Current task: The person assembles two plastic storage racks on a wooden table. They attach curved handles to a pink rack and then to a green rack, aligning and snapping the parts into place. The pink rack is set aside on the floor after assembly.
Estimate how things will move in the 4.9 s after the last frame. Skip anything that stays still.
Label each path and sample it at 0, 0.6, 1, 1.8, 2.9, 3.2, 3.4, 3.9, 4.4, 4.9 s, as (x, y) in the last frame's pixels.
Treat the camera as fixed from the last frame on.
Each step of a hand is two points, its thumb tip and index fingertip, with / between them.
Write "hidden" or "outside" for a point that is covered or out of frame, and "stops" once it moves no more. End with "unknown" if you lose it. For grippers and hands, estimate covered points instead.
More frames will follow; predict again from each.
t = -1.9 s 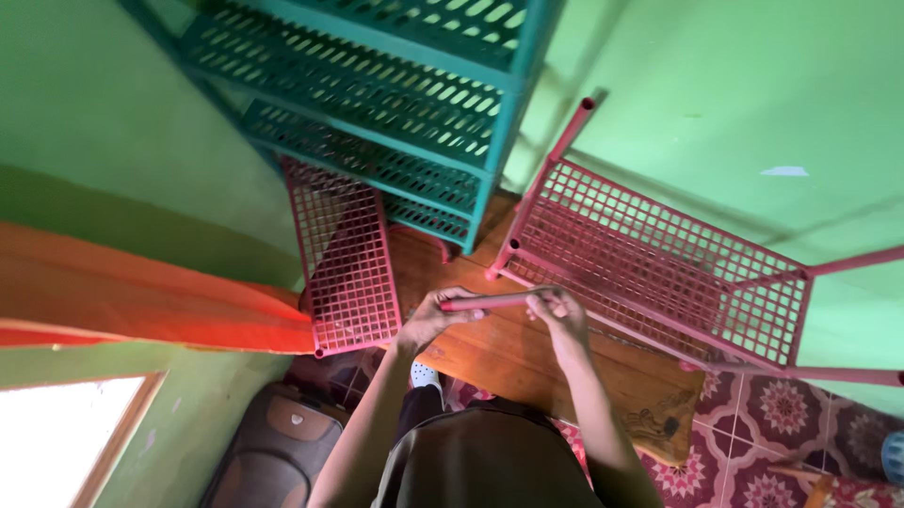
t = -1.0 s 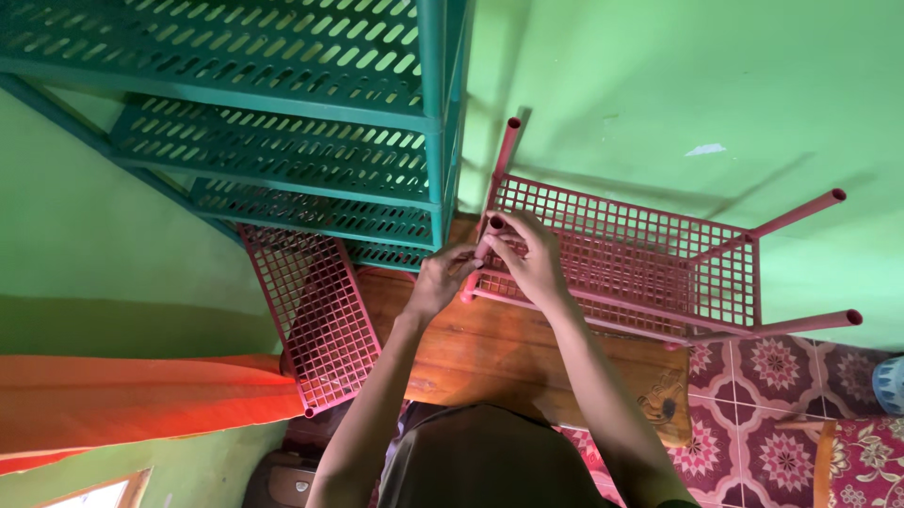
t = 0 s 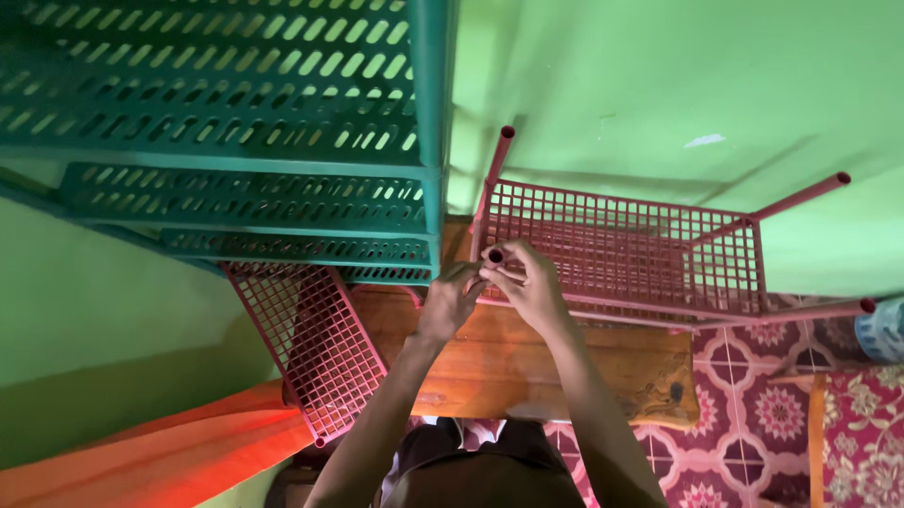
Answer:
pink grid shelf panel: (307, 347) (307, 347) (307, 347) (300, 325) (378, 346) (396, 375) (405, 410) (449, 506) outside outside
left hand: (487, 283)/(485, 263) (490, 284)/(485, 268) (414, 328)/(407, 334) (312, 361)/(282, 362) (375, 385)/(388, 372) (386, 413)/(393, 405) (389, 431)/(395, 427) outside/(437, 492) outside/(527, 490) outside
right hand: (484, 272)/(490, 255) (485, 266)/(495, 258) (470, 289)/(480, 278) (355, 325)/(360, 316) (431, 317)/(446, 324) (453, 338)/(468, 352) (466, 359)/(483, 368) (515, 422)/(532, 423) outside/(669, 502) outside

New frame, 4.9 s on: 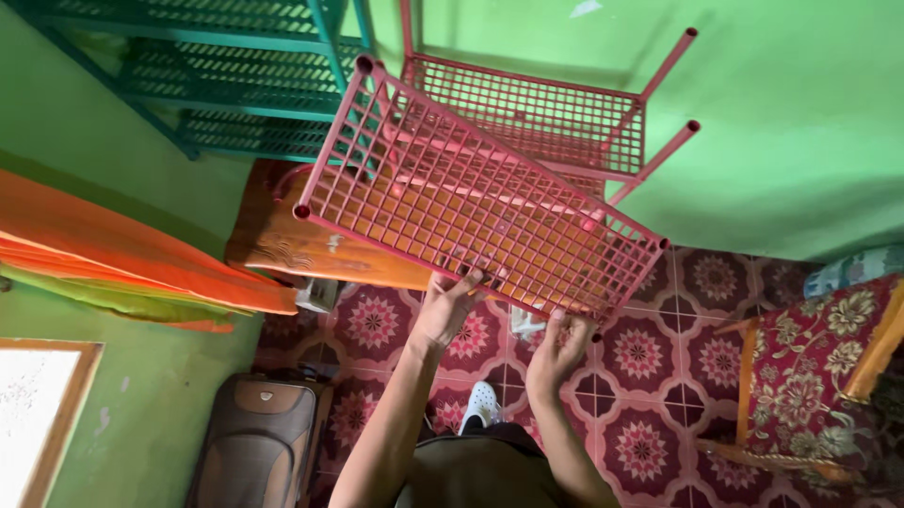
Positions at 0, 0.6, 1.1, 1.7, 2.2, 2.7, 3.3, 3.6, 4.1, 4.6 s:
pink grid shelf panel: (477, 209) (502, 200) (514, 98) (539, 19) outside outside outside (511, 2) outside (525, 7)
left hand: (476, 275)/(473, 255) (490, 259)/(491, 240) (405, 157)/(414, 148) (418, 81)/(433, 73) (308, 51)/(325, 47) (347, 45)/(365, 50) (349, 38)/(348, 25) (349, 36)/(347, 33) (353, 27)/(353, 29) outside
right hand: (558, 316)/(557, 322) (563, 284)/(557, 273) (579, 189)/(577, 180) (538, 88)/(540, 84) (530, 34)/(531, 31) (523, 54)/(527, 45) (519, 63)/(521, 59) (518, 70)/(523, 63) (462, 71)/(432, 109) outside

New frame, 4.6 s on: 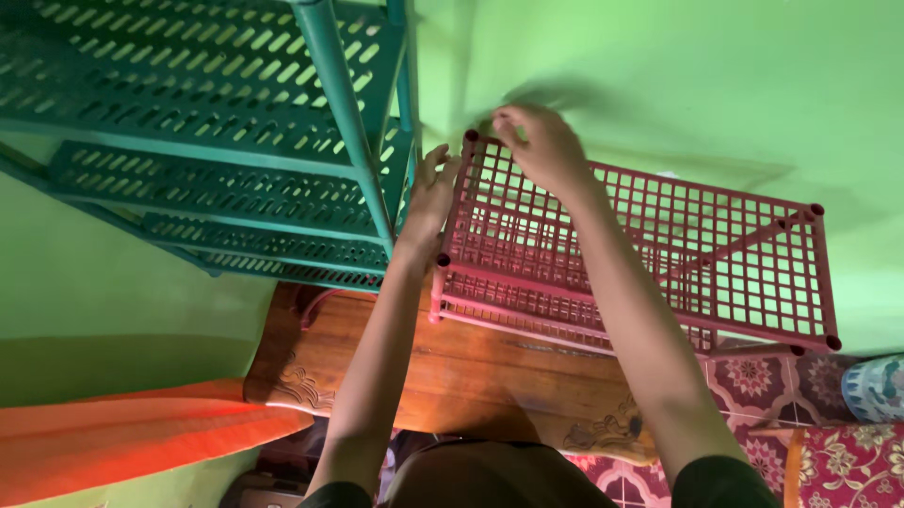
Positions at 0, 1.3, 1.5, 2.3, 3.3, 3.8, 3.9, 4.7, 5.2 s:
pink grid shelf panel: (638, 240) (624, 246) (619, 245) (620, 220) (584, 244) (590, 237) (579, 233) (546, 214) (558, 219)
left hand: (453, 161)/(446, 149) (463, 136)/(459, 127) (460, 161)/(456, 139) (453, 184)/(446, 162) (733, 383)/(734, 365) (735, 348)/(731, 336) (735, 347)/(728, 333) (711, 320)/(682, 310) (770, 334)/(732, 318)
right hand: (485, 117)/(488, 112) (463, 140)/(472, 138) (457, 135)/(461, 137) (460, 130)/(472, 111) (825, 375)/(826, 356) (795, 370)/(785, 348) (771, 359)/(767, 339) (772, 328)/(760, 342) (776, 330)/(768, 316)

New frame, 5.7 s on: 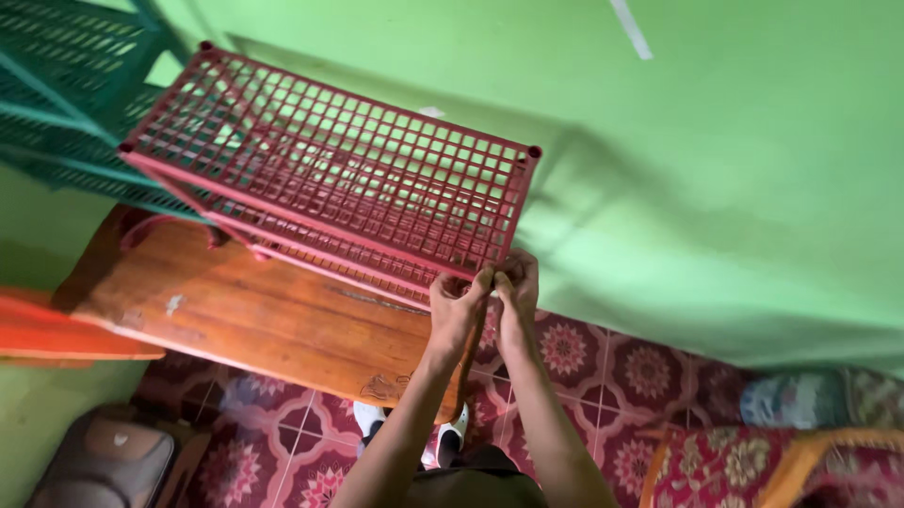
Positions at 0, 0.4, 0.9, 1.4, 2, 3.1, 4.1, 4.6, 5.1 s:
pink grid shelf panel: (339, 162) (356, 164) (357, 158) (357, 158) (374, 178) (376, 185) (417, 161) stops
left hand: (484, 273)/(489, 272) (490, 286)/(490, 294) (540, 328)/(546, 310) (589, 225)/(547, 195) (597, 158)/(579, 147) (585, 162)/(566, 160) (417, 433)/(430, 451) (312, 394)/(320, 404) (245, 298)/(249, 293)
right hand: (498, 275)/(509, 250) (510, 287)/(519, 263) (567, 271)/(564, 266) (634, 159)/(607, 148) (600, 124)/(587, 122) (591, 137)/(569, 137) (512, 359)/(510, 362) (365, 352)/(365, 353) (286, 281)/(288, 284)

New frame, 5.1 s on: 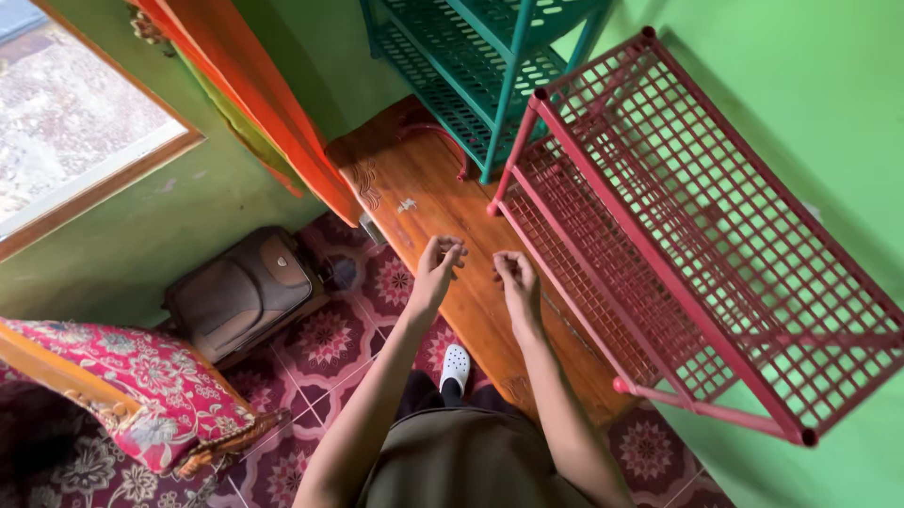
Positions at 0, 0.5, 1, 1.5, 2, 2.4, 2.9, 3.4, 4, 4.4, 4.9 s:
curved pink handle: (442, 133) (442, 133) (447, 118) (436, 134) (444, 124) (445, 101) (533, 95) (560, 64) (588, 20) (594, 22) (594, 37)
left hand: (456, 250)/(458, 246) (451, 191)/(456, 187) (430, 150)/(431, 140) (403, 138)/(388, 136) (398, 123)/(404, 136) (391, 90)/(402, 109) (446, 130)/(462, 126) (491, 133)/(499, 116) (540, 83)/(541, 58) (550, 74)/(554, 49) (544, 86)/(547, 63)
right hand: (499, 260)/(495, 262) (470, 196)/(472, 195) (456, 158)/(479, 154) (458, 175)/(459, 177) (452, 181)/(459, 185) (448, 174)/(455, 169) (584, 159)/(599, 140) (614, 78)/(630, 58) (633, 21)/(641, 5) (630, 29)/(640, 7) (635, 36)/(643, 14)

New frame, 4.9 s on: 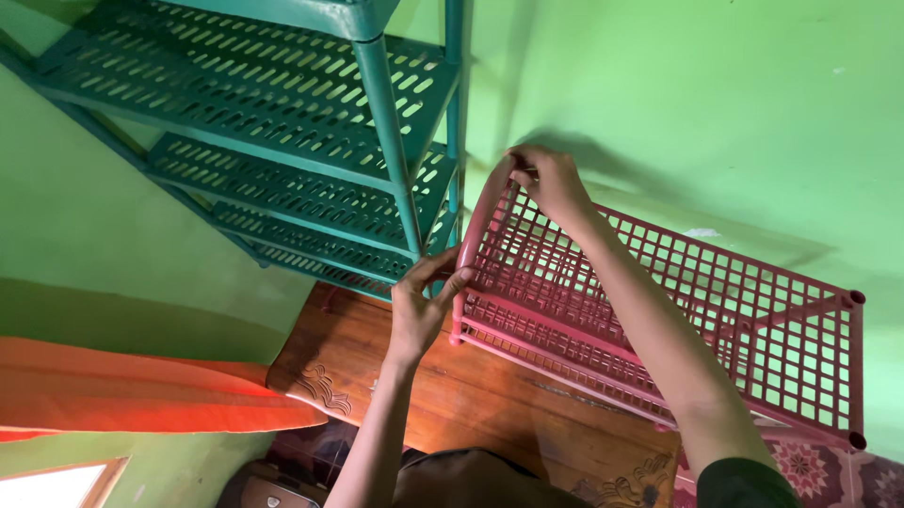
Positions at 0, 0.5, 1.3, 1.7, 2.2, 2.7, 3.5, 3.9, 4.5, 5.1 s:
curved pink handle: (486, 206) (487, 206) (496, 217) (490, 212) (499, 226) stops
curved pink handle: (332, 296) (332, 296) (332, 296) (332, 296) (332, 296) (332, 296) (342, 293) (340, 297) (336, 315) (394, 369)
left hand: (469, 273)/(457, 247) (469, 274)/(457, 252) (474, 277)/(459, 263) (475, 273)/(463, 257) (446, 329)/(444, 314) (347, 362)/(351, 382) (341, 308)/(325, 301) (344, 306)/(322, 293) (312, 354)/(314, 358) (358, 412)/(367, 419)
right hand: (513, 172)/(508, 152) (513, 172)/(506, 152) (521, 178)/(513, 160) (523, 175)/(510, 161) (513, 257)/(521, 263) (428, 348)/(438, 354) (374, 321)/(375, 315) (377, 323)/(378, 320) (393, 328)/(399, 317) (455, 362)/(458, 379)

